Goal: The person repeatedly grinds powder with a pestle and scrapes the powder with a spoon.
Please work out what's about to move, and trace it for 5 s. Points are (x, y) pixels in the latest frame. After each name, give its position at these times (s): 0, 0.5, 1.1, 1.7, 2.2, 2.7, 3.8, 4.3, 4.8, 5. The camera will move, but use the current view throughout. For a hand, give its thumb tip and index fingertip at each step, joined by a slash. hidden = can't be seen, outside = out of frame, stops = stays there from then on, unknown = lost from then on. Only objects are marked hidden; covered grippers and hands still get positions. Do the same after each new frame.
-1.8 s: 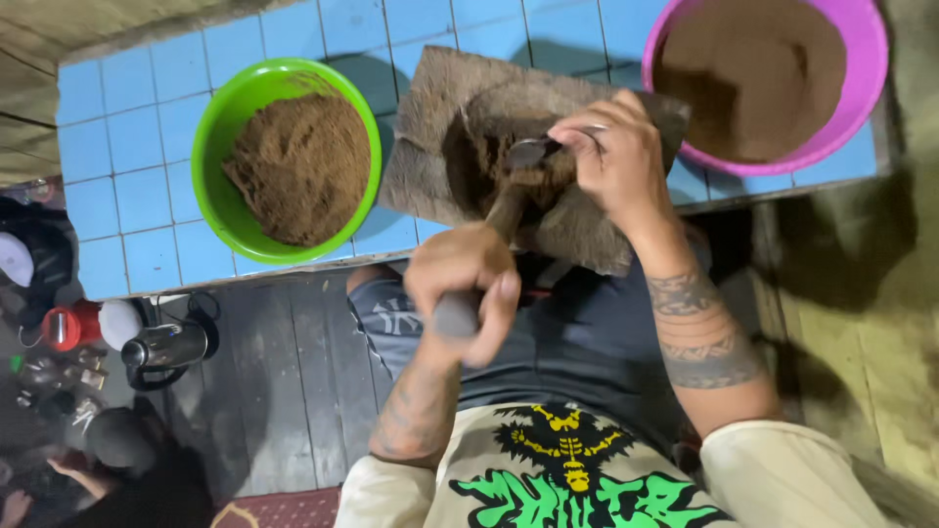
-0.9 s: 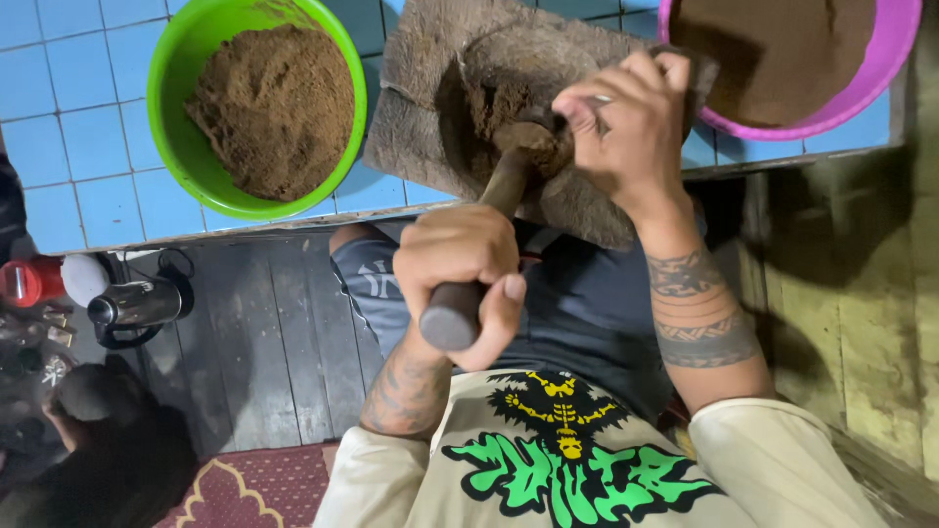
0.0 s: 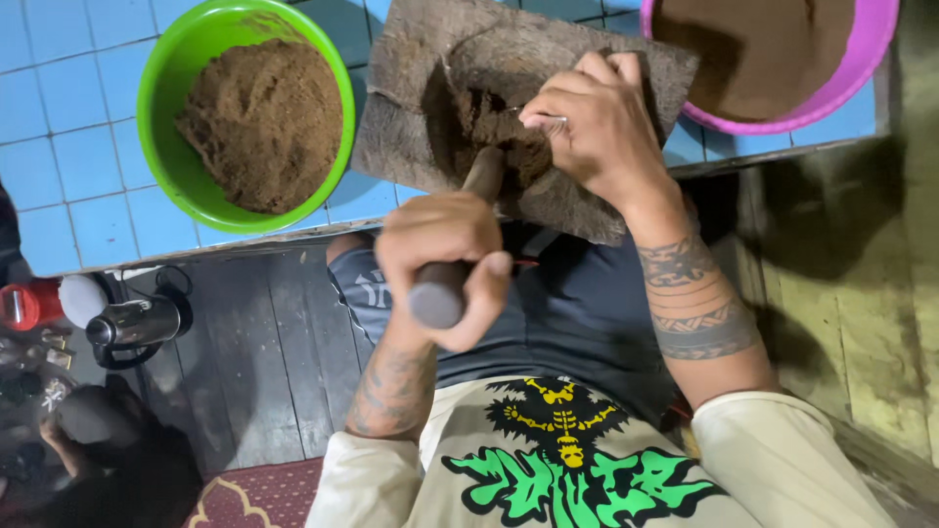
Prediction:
wooden pestle: (471, 204) (484, 184) (459, 181) (442, 177) (460, 164) (454, 173) (454, 175) (488, 186) (503, 161) (505, 157)
metal spoon: (540, 116) (531, 114) (541, 100) (544, 95) (561, 91) (559, 92) (555, 76) (543, 102) (552, 84) (545, 85)
left hand: (509, 248)/(473, 282) (500, 235)/(469, 279) (474, 236)/(458, 271) (461, 194)/(432, 223) (498, 192)/(470, 219) (480, 195)/(452, 227) (480, 205)/(453, 238) (528, 254)/(501, 287) (537, 207)/(491, 251) (536, 169)/(513, 203)
right hand: (527, 110)/(527, 126) (524, 104)/(522, 114) (530, 92)/(530, 100) (539, 88)/(538, 91) (573, 87)/(559, 93) (566, 79)/(545, 95) (547, 77)/(546, 72) (536, 95)/(535, 111) (542, 70)/(539, 81) (536, 85)/(529, 87)

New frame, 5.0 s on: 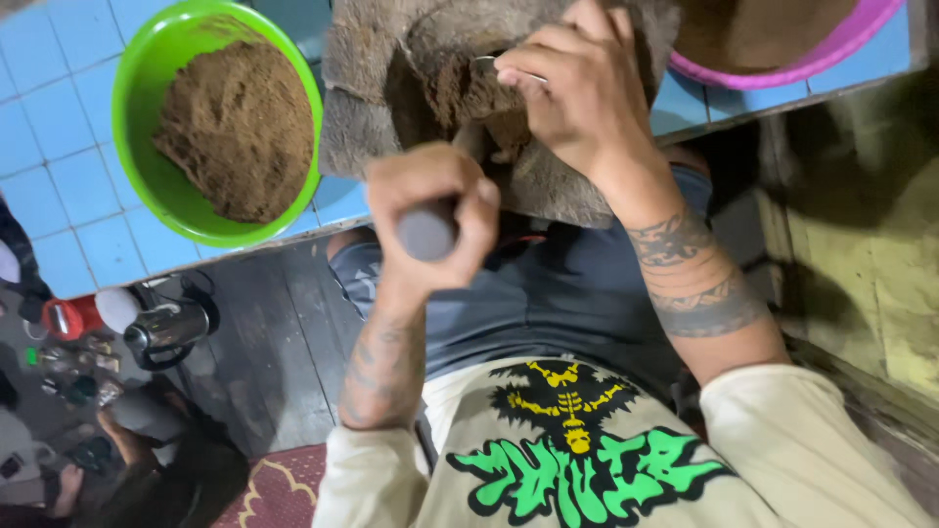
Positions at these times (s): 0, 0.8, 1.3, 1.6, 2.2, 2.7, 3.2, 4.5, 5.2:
wooden pestle: (453, 169) (409, 211) (412, 197) (419, 207) (433, 206) (416, 223) (410, 209) (429, 167) (382, 250)
metal spoon: (511, 67) (520, 88) (507, 83) (514, 84) (530, 81) (525, 78) (520, 88) hidden (511, 77)
left hand: (488, 181)/(468, 218) (419, 239)/(394, 278) (426, 227)/(402, 273) (447, 257)/(424, 299) (448, 271)/(433, 310) (427, 306)/(433, 332) (398, 258)/(396, 293) (462, 193)/(436, 233) (399, 324)/(399, 360)
right hand: (496, 71)/(496, 68) (507, 79)/(514, 88) (496, 89)/(493, 83) (497, 79)/(526, 96) (519, 66)/(526, 92) (504, 65)/(508, 86) (504, 76)/(509, 91) unknown

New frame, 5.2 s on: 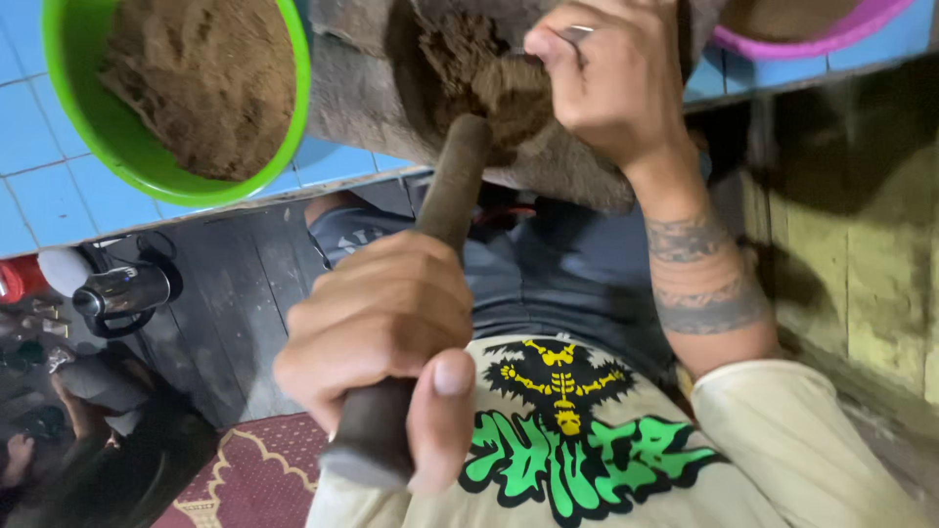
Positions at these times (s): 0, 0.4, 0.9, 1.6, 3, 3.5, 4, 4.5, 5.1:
wooden pestle: (436, 242) (480, 186) (478, 177) (473, 196) (475, 173) (472, 154) (454, 148) (477, 150) (463, 175)
metal spoon: (550, 38) (541, 28) (541, 39) (566, 14) (539, 49) (555, 36) (542, 45) (532, 46) (555, 30)
left hand: (468, 338)/(447, 369) (534, 255)/(495, 299) (502, 233)/(469, 275) (527, 286)/(502, 322) (510, 240)/(474, 279) (511, 211)/(466, 256) (469, 181)/(445, 231) (510, 194)/(471, 232) (505, 228)/(464, 269)
right hand: (538, 26)/(541, 52) (539, 30)/(532, 39) (559, 30)/(527, 40) (547, 8)/(543, 31) (519, 48)/(527, 56) (536, 24)/(553, 46) (528, 24)/(532, 47) (516, 58)/(509, 52) (546, 22)/(557, 39)

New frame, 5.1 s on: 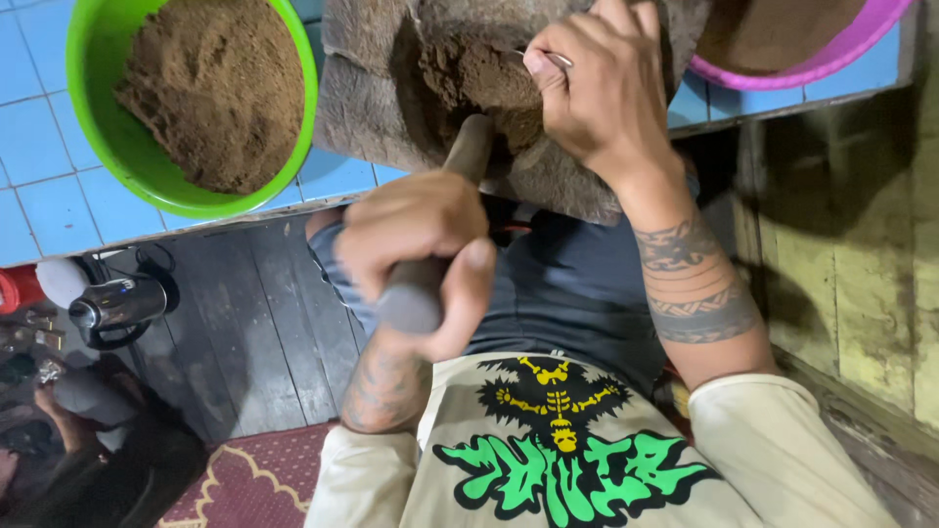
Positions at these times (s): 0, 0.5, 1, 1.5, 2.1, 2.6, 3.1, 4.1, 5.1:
wooden pestle: (452, 186) (453, 176) (463, 153) (452, 149) (440, 164) (447, 161) (457, 163) (443, 162) (451, 155)
metal spoon: (541, 56) (535, 81) (514, 78) (537, 33) (572, 7) (553, 38) (556, 35) (550, 40) (532, 54)
left hand: (490, 234)/(453, 273) (484, 228)/(456, 271) (485, 206)/(469, 241) (460, 178)/(433, 213) (454, 190)/(433, 220) (469, 192)/(449, 230) (470, 191)/(448, 228) (476, 199)/(452, 237) (465, 189)/(445, 232)
right hand: (533, 49)/(544, 64) (538, 70)/(524, 84) (501, 73)/(495, 73) (531, 28)/(522, 31) (574, 2)/outside (539, 32)/(546, 50) (542, 30)/(534, 24) (545, 29)/(538, 35) (530, 54)/(509, 51)

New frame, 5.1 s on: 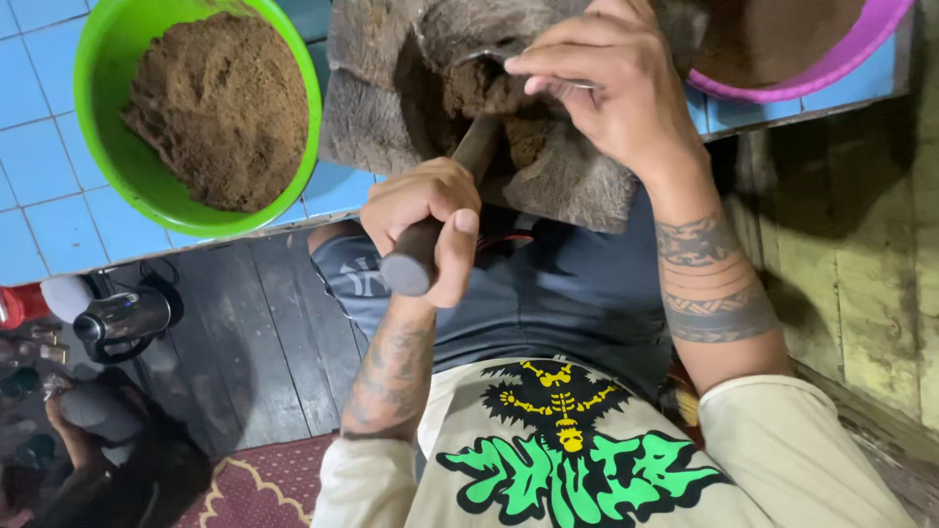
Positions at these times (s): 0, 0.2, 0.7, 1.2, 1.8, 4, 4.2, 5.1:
wooden pestle: (459, 176) (469, 193) (464, 200) (463, 205) (455, 214) (421, 166) (417, 168) (419, 87)
metal spoon: (534, 72) (538, 88) (540, 85) (549, 86) (562, 75) (492, 29) (493, 36) (528, 139)
left hand: (473, 210)/(453, 250) (498, 243)/(461, 284) (482, 260)/(463, 294) (489, 264)/(457, 306) (483, 286)/(447, 329) (414, 171)/(408, 205) (418, 172)/(410, 208) (417, 11)/(400, 72)
right hand: (532, 72)/(511, 69) (525, 85)/(523, 85) (537, 78)/(536, 92) (535, 76)/(547, 89) (555, 58)/(553, 81) (476, 18)/(481, 19) (485, 20)/(483, 31) (548, 130)/(533, 117)

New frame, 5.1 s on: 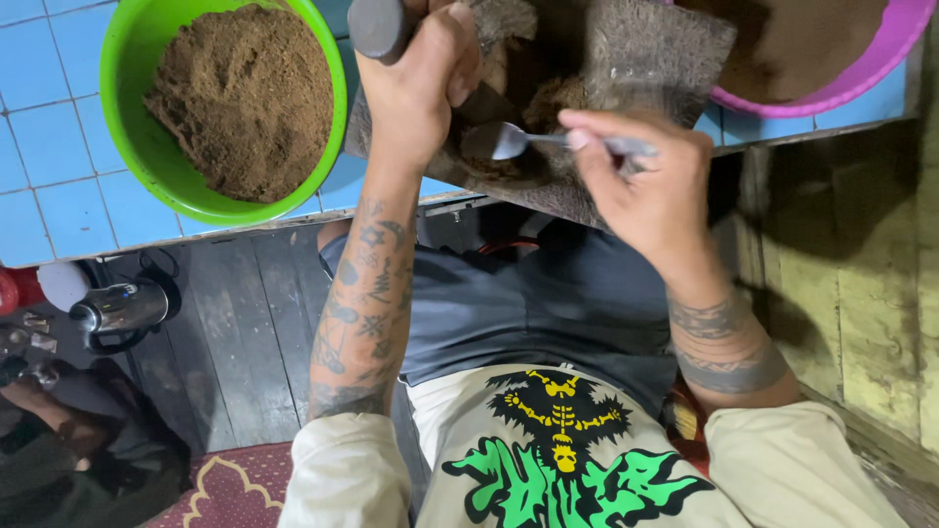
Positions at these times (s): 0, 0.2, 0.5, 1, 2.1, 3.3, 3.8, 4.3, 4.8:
wooden pestle: (458, 82) (450, 87) (451, 100) (458, 167) (496, 184) (493, 170) (499, 179) (492, 187) (489, 183)
metal spoon: (558, 139) (569, 150) (643, 52) (587, 50) (582, 38) (569, 55) (586, 68) (571, 59) (570, 73)
left hand: (463, 8)/(440, 67) (464, 15)/(437, 67) (462, 36)/(434, 86) (451, 167)/(437, 204) (522, 223)/(493, 265) (522, 222)/(489, 253) (545, 242)/(509, 272) (548, 240)/(505, 273) (555, 222)/(504, 257)
right hand: (578, 131)/(564, 118) (576, 138)/(560, 136) (642, 48)/(629, 44) (569, 39)/(573, 40) (572, 33)/(578, 44) (557, 61)/(555, 61) (557, 59)/(544, 65) (555, 60)/(560, 65) (570, 52)/(574, 69)

